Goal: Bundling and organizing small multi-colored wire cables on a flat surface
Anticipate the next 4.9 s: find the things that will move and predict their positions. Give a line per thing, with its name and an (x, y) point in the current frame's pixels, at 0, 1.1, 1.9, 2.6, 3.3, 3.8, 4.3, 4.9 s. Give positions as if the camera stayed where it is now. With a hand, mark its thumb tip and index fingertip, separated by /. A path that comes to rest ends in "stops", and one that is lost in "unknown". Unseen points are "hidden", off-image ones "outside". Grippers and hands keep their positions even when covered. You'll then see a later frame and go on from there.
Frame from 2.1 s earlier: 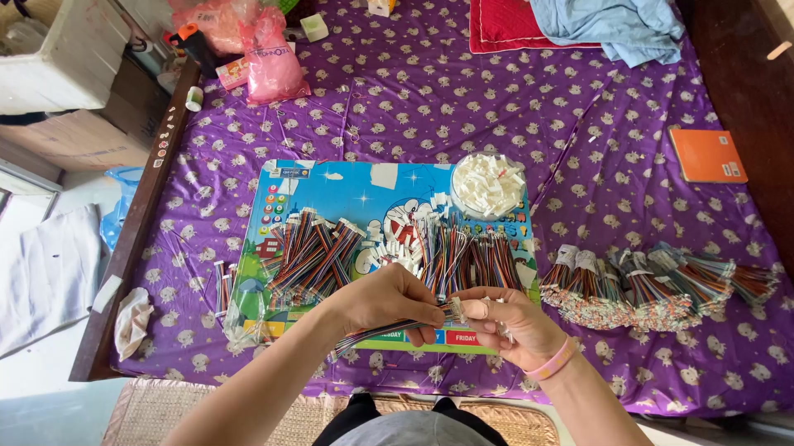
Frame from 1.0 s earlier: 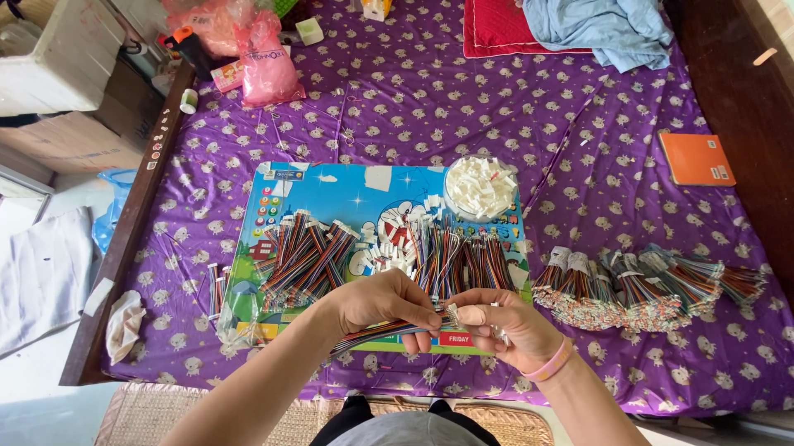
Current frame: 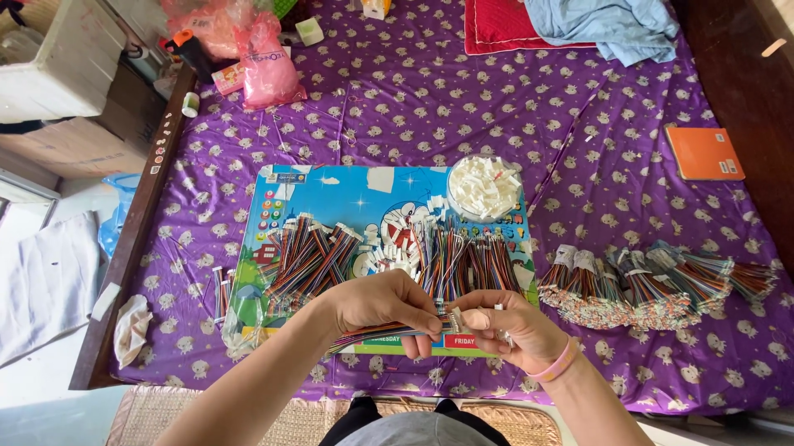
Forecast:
multi-colored ribbon cable: (385, 331) (386, 331) (388, 332) (409, 304) (408, 312) (414, 301) (339, 269) hidden
left hand: (438, 330)/(439, 339) (445, 324)/(435, 337) (441, 319)/(443, 333) (423, 281)/(428, 285) (430, 285)/(431, 290) (434, 302)/(431, 315) (377, 268)/(384, 270) (416, 278)/(418, 271)
right hand: (466, 318)/(455, 311) (460, 311)/(450, 304) (453, 312)/(448, 312) (457, 293)/(446, 287) (460, 300)/(451, 294) (463, 300)/(451, 288) (468, 280)/(470, 286) (488, 320)/(491, 320)

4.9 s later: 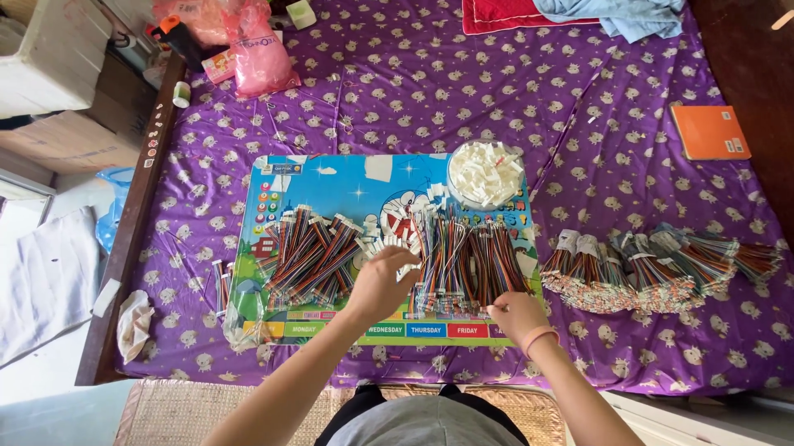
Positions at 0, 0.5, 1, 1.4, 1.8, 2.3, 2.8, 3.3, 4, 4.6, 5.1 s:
multi-colored ribbon cable: hidden (489, 264) (453, 250) (441, 237) (423, 260) (426, 320) (421, 321) (419, 316) (416, 320) stops
left hand: (415, 271)/(417, 264) (468, 294)/(472, 297) (450, 277)/(452, 282) (458, 280)/(457, 290) (413, 229)/(427, 233) (462, 277)/(461, 283) (454, 279)/(452, 293) (452, 273)/(452, 286) (449, 278)/(448, 292) stops
right hand: (489, 311)/(492, 310) (507, 288)/(504, 301) (471, 286)/(458, 297) (449, 294)/(448, 311) (441, 315)/(461, 342) (450, 247)/(443, 254) (448, 254)/(438, 264) (451, 251)/(441, 259) (445, 259)/(434, 259) (453, 253)/(441, 272) (449, 250)/(463, 302)

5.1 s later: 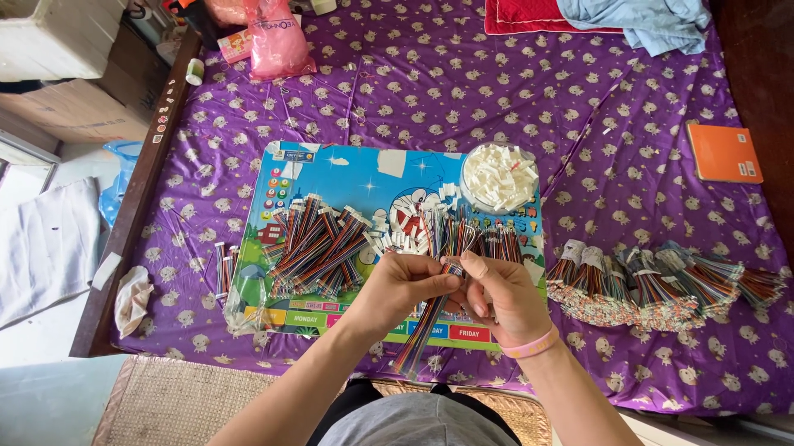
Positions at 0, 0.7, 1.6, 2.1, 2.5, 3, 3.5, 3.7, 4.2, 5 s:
multi-colored ribbon cable: (426, 322) (406, 327) (400, 313) (383, 310) (376, 314) (375, 318) (371, 326) (376, 322) (398, 303) (343, 256)
left hand: (465, 280)/(461, 292) (449, 296)/(451, 303) (442, 296)/(448, 299) (438, 301)/(440, 303) (432, 305)/(432, 309) (434, 311)/(431, 314) (433, 306)/(436, 319) (422, 310)/(427, 322) (430, 296)/(428, 317) (384, 241)/(382, 226)
right hand: (467, 251)/(476, 305) (462, 276)/(448, 267) (454, 297)/(441, 287) (466, 294)/(453, 281) (458, 296)/(445, 283) (453, 297)/(446, 290) (443, 302)/(439, 295) (440, 306)/(436, 300) (449, 298)/(446, 292) (511, 306)/(520, 306)

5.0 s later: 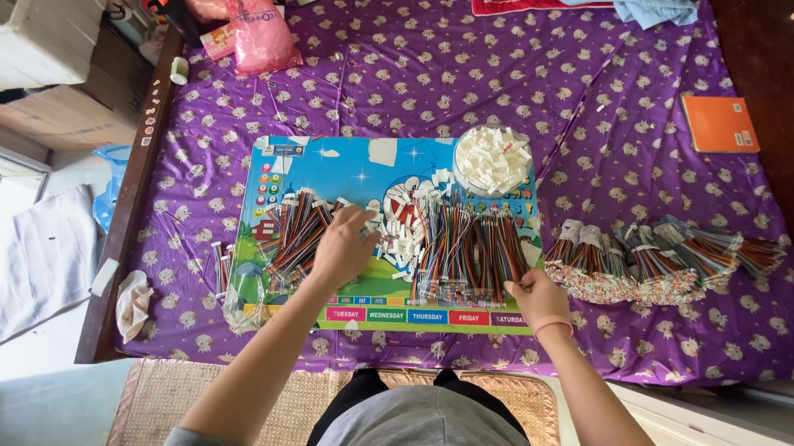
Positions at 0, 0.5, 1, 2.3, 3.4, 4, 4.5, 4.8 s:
multi-colored ribbon cable: (511, 251) (483, 249) (449, 224) (427, 301) (416, 319) (419, 310) (414, 310) (412, 309)
left hand: (378, 231)/(375, 216) (478, 261)/(489, 265) (465, 264)/(460, 278) (457, 251)/(455, 269) (441, 274)/(437, 286) (445, 258)/(444, 276) (446, 257)/(443, 276) (448, 259)/(438, 278)
right hand: (510, 288)/(518, 288) (493, 271)/(487, 271) (464, 281)/(460, 304) (452, 229)/(447, 244) (444, 264)/(446, 263) (449, 243)/(433, 239) (450, 232)/(433, 236) (449, 227)/(429, 246)

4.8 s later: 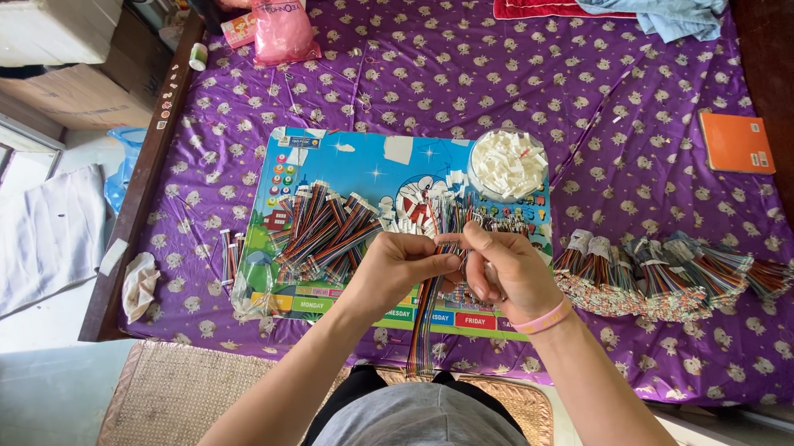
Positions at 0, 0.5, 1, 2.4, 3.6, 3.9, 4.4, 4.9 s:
multi-colored ribbon cable: (426, 307) (408, 308) (400, 310) (399, 314) (376, 300) stops
left hand: (465, 259)/(454, 278) (460, 250)/(464, 265) (448, 255)/(454, 273) (444, 292)/(446, 302) (433, 294)/(435, 297) (437, 292)/(438, 298) (433, 290)/(435, 297) (435, 288)/(442, 292)
right hand: (466, 228)/(445, 246) (455, 230)/(449, 234) (453, 231)/(464, 296) (454, 262)/(434, 251) (460, 277)/(446, 271) (465, 283)/(449, 271) stops

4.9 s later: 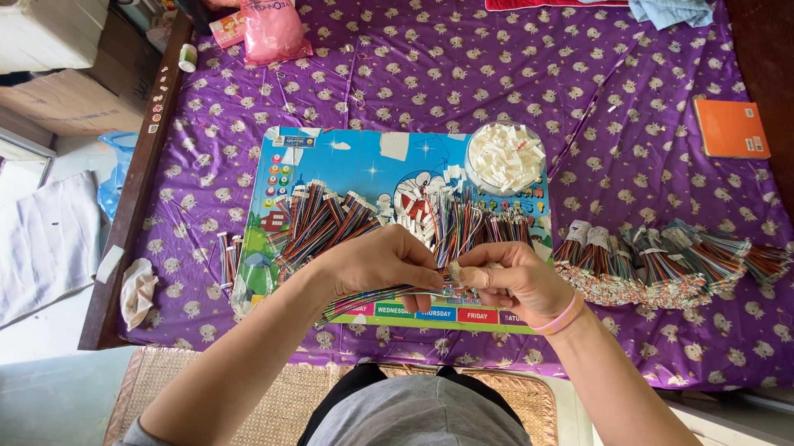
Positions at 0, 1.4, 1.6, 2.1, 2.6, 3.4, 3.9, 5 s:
multi-colored ribbon cable: (376, 295) (386, 291) (388, 286) (422, 263) (418, 263) (395, 270) (379, 270) (403, 278)
left hand: (441, 283)/(447, 287) (435, 280)/(442, 291) (434, 277)/(440, 292) (447, 268)/(447, 245) (460, 285)/(453, 284) (441, 273)/(436, 275) (442, 267)/(442, 273) (449, 275)/(447, 280)
right hand: (463, 277)/(453, 268) (450, 281)/(446, 275) (450, 277)/(447, 270) (466, 256)/(456, 250) (467, 251)/(458, 245) (473, 250)/(461, 245) (471, 255)/(460, 249) (474, 260)/(464, 252)

